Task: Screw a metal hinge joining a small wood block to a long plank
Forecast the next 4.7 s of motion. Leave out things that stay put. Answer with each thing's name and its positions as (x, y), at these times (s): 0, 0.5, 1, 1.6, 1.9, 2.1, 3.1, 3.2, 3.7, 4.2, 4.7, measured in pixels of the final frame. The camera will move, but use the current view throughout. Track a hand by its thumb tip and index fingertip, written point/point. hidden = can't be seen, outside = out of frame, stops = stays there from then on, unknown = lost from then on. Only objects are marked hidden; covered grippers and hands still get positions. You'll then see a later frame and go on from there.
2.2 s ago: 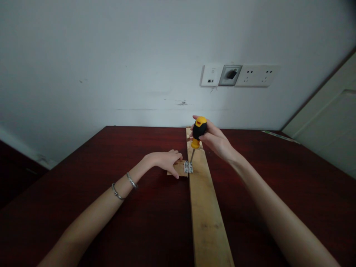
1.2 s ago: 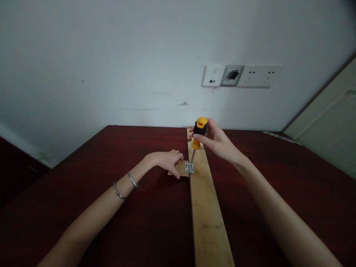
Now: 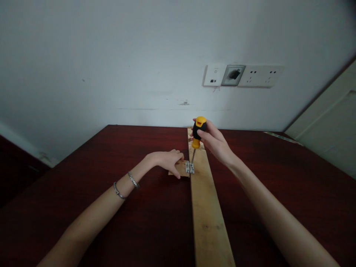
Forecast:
right hand: (198, 132)/(195, 124) (200, 132)/(196, 117) (194, 134)/(197, 120) (196, 133)/(202, 126) (198, 133)/(195, 121) (199, 135)/(195, 117) (201, 134)/(195, 121) (199, 134)/(195, 125) (196, 135)/(198, 123) (198, 138)/(195, 122) (196, 134)/(197, 126)

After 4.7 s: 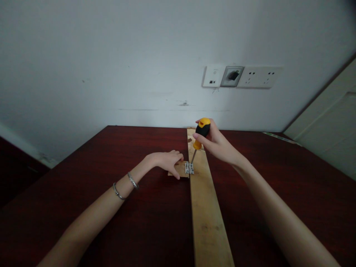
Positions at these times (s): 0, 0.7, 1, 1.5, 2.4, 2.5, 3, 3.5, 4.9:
right hand: (195, 135)/(197, 126) (197, 134)/(198, 125) (197, 134)/(198, 124) (199, 131)/(203, 121) (197, 134)/(198, 123) (197, 134)/(199, 122) (198, 133)/(199, 122) (200, 131)/(202, 120) (196, 132)/(204, 121)

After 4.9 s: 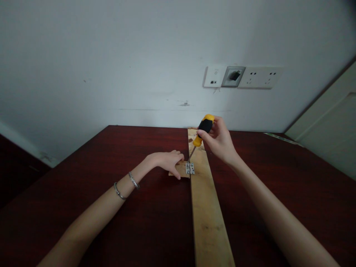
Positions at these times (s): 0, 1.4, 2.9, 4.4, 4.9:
right hand: (198, 132)/(206, 121) (205, 129)/(203, 111) (199, 133)/(198, 121) (195, 134)/(192, 120) (192, 135)/(195, 118)

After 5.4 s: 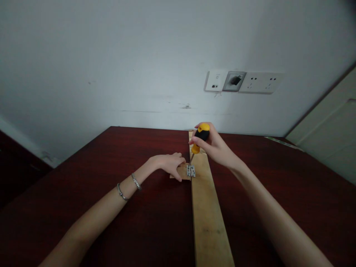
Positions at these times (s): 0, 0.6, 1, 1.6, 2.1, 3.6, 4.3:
right hand: (194, 140)/(197, 130) (194, 141)/(198, 129) (193, 142)/(200, 129) (195, 141)/(197, 125) (197, 139)/(197, 120) (196, 143)/(195, 125) (195, 142)/(198, 124)

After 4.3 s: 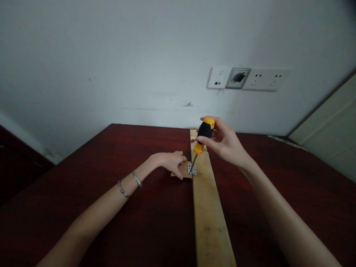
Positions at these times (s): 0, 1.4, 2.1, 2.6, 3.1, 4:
right hand: (198, 139)/(201, 121) (199, 141)/(198, 122) (196, 140)/(198, 124) (195, 142)/(195, 127) (196, 139)/(194, 123) (198, 142)/(195, 122)

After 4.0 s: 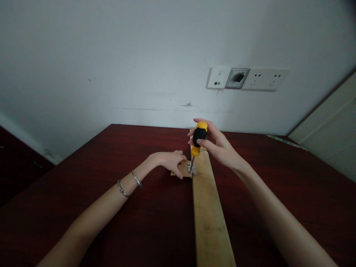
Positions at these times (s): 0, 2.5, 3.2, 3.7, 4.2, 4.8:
yellow and black screwdriver: (197, 145) (196, 145) (198, 149) (202, 147) (202, 141) (209, 145)
right hand: (197, 142)/(195, 121) (201, 134)/(192, 125) (194, 144)/(193, 133) (199, 140)/(198, 129) (201, 135)/(201, 126) (207, 134)/(206, 128)

